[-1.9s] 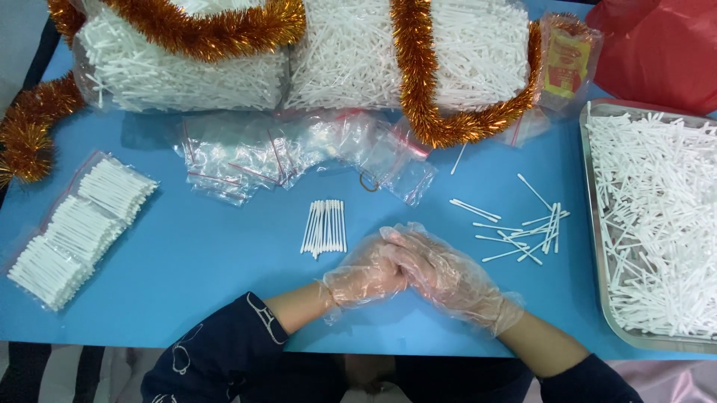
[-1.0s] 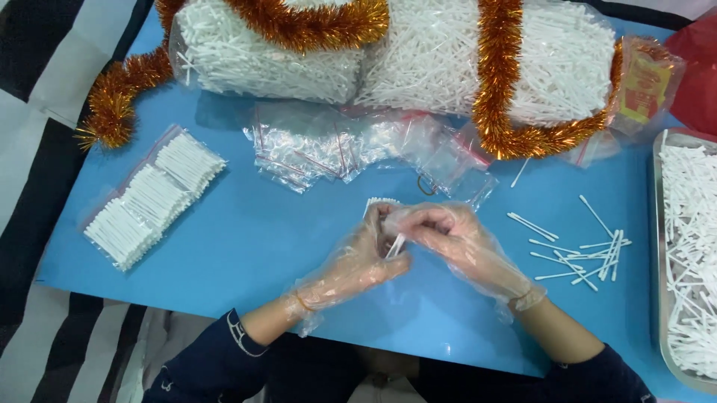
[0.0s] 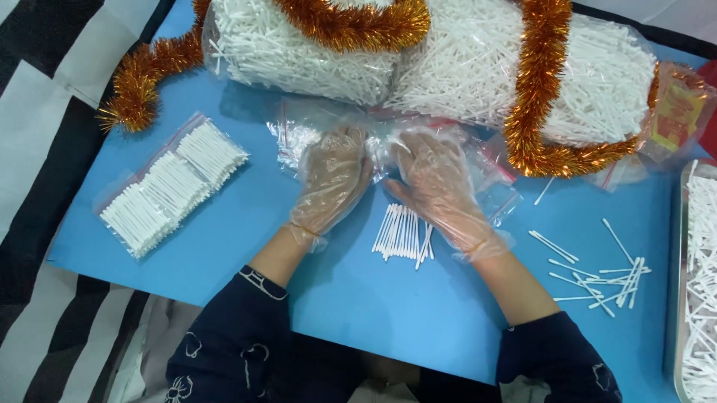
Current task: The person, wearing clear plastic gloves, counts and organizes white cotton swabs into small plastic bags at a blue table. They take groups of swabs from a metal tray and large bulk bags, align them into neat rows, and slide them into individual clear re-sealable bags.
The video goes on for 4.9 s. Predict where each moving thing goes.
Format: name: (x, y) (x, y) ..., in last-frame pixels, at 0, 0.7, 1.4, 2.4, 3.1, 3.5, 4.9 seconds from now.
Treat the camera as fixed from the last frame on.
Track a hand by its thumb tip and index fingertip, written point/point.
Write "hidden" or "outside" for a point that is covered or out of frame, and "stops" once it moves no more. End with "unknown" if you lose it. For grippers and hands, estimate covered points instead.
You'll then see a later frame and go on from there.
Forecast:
small clear zip bag: (497, 203) (497, 203) (483, 192) (423, 181) (417, 193) (413, 196) (423, 210)
left hand: (380, 175)/(370, 151) (382, 171)/(354, 149) (395, 191)/(385, 157) (411, 168)/(413, 174) (412, 168)/(418, 180) (412, 177)/(414, 185) (434, 259)/(459, 188)
right hand: (391, 179)/(395, 149) (379, 158)/(391, 140) (448, 201)/(469, 201) (457, 180)/(456, 158) (410, 223)/(427, 172) (403, 233)/(426, 174) (441, 227)/(447, 185)

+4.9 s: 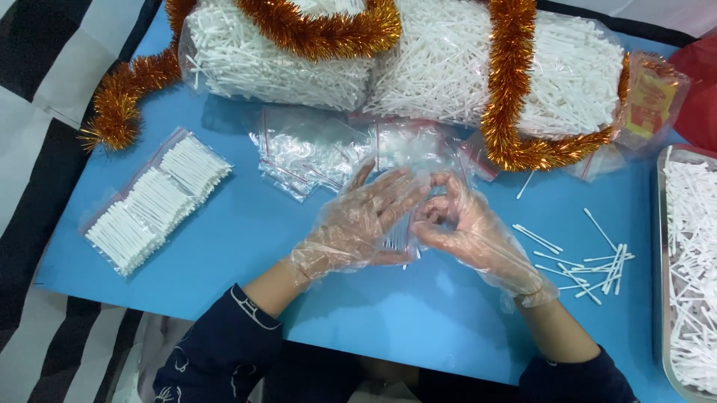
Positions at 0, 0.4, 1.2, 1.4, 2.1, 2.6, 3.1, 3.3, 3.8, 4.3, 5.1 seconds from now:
small clear zip bag: (401, 213) (392, 226) (316, 240) (325, 238) (344, 245) stops
bundle of white cotton swabs: (394, 238) (394, 238) (376, 246) (386, 249) (407, 283) (420, 277) (423, 274) (433, 269) (431, 270) (426, 269) (418, 267)
left hand: (413, 260)/(429, 189) (408, 250)/(415, 198) (350, 259)/(322, 206) (358, 261)/(331, 203) (422, 304)/(404, 247) (392, 273)/(403, 275) (402, 274)/(411, 269) (412, 271)/(402, 263) (428, 272)/(417, 260) (439, 274)/(429, 246) (440, 289)/(430, 233)
right hand: (414, 229)/(418, 188) (418, 219)/(423, 180) (413, 229)/(365, 223) (434, 240)/(385, 221) (427, 255)/(408, 240) (442, 268)/(436, 268) (431, 280)/(423, 264) (425, 283)/(436, 264) (435, 284)/(423, 252) (396, 269)/(386, 243) (417, 272)/(398, 237)

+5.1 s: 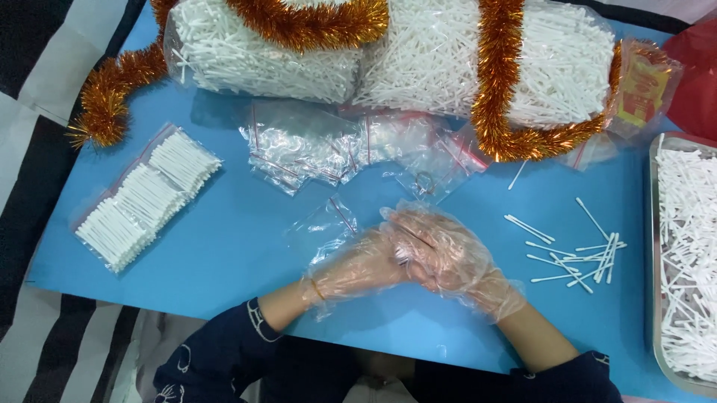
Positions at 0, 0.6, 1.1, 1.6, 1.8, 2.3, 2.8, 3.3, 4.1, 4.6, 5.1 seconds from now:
small clear zip bag: (322, 229) (322, 229) (365, 234) (390, 218) (391, 218) (402, 233) (397, 223) (393, 230) (419, 223) stops
bundle of white cotton swabs: (403, 255) (403, 229) (424, 207) (430, 212) (415, 220) (407, 236) (396, 225) (392, 234) (414, 230) (407, 224) (410, 224)
left hand: (428, 278)/(419, 223) (382, 247)/(358, 184) (386, 267)/(358, 222) (408, 251)/(392, 197) (408, 247)/(395, 192) (419, 260)/(411, 216) (415, 240)/(398, 205) (424, 249)/(398, 198) (428, 230)/(434, 207) (417, 223)/(408, 217) (407, 220)/(408, 212)
right hand: (407, 262)/(387, 227) (424, 234)/(426, 240) (427, 222)/(440, 217) (436, 226)/(438, 230) (432, 231)/(438, 230) (426, 252)/(426, 244) (410, 254)/(404, 214) (398, 263)/(391, 217) (433, 210)/(427, 208) (400, 234)/(412, 219) (419, 211)/(421, 205)

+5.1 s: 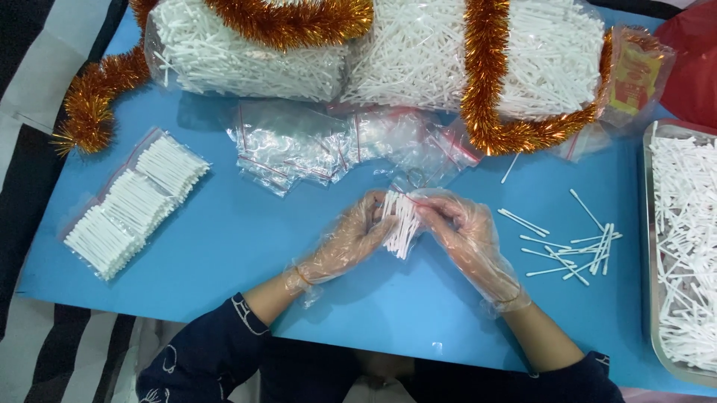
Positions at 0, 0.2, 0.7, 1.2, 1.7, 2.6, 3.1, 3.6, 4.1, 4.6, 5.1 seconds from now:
small clear zip bag: (400, 219) (399, 216) (394, 220) (390, 227) (395, 236) (402, 227) (402, 233) (400, 234) (399, 231) (407, 238) (417, 222)
bundle of white cotton swabs: (400, 223) (398, 220) (394, 223) (388, 230) (394, 241) (402, 231) (402, 237) (400, 238) (399, 235) (407, 242) (417, 226)
left hand: (397, 219)/(398, 211) (399, 214)/(386, 214) (412, 218)/(394, 228) (415, 237)/(394, 233) (408, 224)/(397, 229) (415, 231)/(401, 241) (409, 226)/(382, 250) (398, 225)/(389, 243) (393, 216)/(394, 241) (410, 234)/(401, 250) (404, 227)/(397, 247)
right hand: (408, 209)/(410, 204) (409, 215)/(421, 194) (412, 211)/(416, 207) (411, 218)/(412, 219) (422, 218)/(409, 216) (403, 218)/(400, 209) (406, 221)/(406, 216) (408, 223)/(405, 212) (408, 225)/(409, 221) (406, 232)/(407, 224) (401, 213)/(396, 205)

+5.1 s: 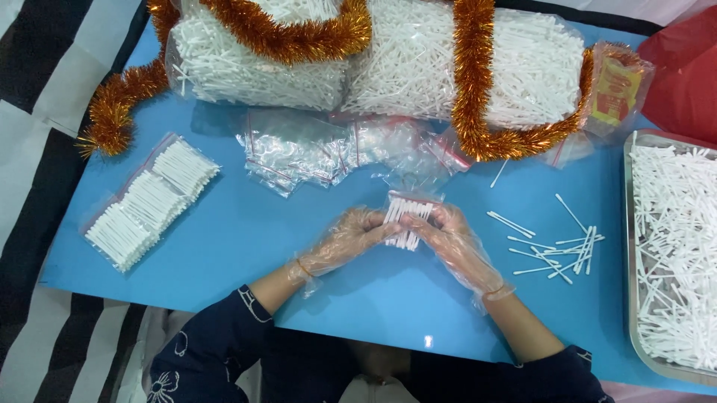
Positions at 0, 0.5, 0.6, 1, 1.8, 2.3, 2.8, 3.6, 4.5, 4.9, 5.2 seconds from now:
small clear zip bag: (408, 218) (408, 220) (409, 224) (401, 230) (398, 232) (400, 245) (399, 223) (391, 209) (279, 235) (126, 193) (117, 172)
bundle of white cotton swabs: (408, 222) (408, 223) (409, 227) (401, 234) (398, 236) (400, 250) (399, 226) (391, 212) (280, 238) (128, 196) (119, 175)
left hand: (397, 224)/(391, 241) (401, 224)/(408, 229) (408, 225)/(411, 218) (396, 209)/(398, 205) (385, 206)/(380, 216) (395, 217)/(394, 222) (402, 224)/(397, 233) (394, 208)/(395, 212) (275, 236)/(283, 240) (102, 203)/(104, 196) (113, 178)/(108, 171)
right hand: (392, 208)/(389, 202) (403, 209)/(398, 202) (399, 212)/(395, 208) (404, 210)/(392, 210) (410, 207)/(403, 218) (398, 213)/(396, 224) (404, 211)/(400, 213) (380, 230)/(394, 236) (294, 237)/(301, 235) (146, 190)/(152, 156) (132, 159)/(124, 150)

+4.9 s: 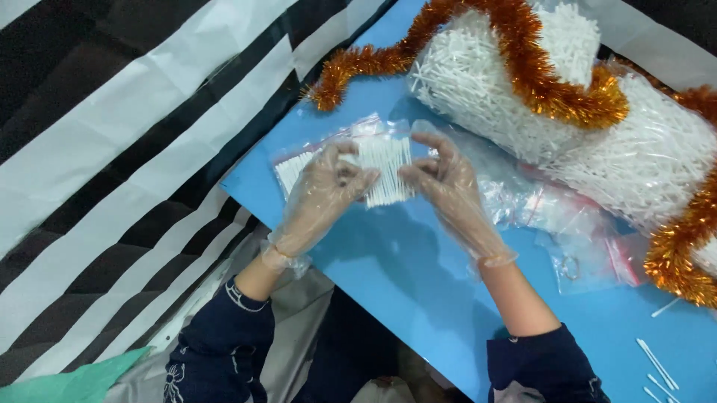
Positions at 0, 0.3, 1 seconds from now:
small clear zip bag: (384, 167) (358, 137) (330, 154)
bundle of white cotton swabs: (384, 170) (359, 140) (330, 157)
left hand: (381, 172)/(363, 159) (358, 142)/(352, 133) (319, 160)/(308, 167)
right hand: (400, 173)/(411, 144) (376, 133)/(371, 121) (341, 148)/(343, 138)

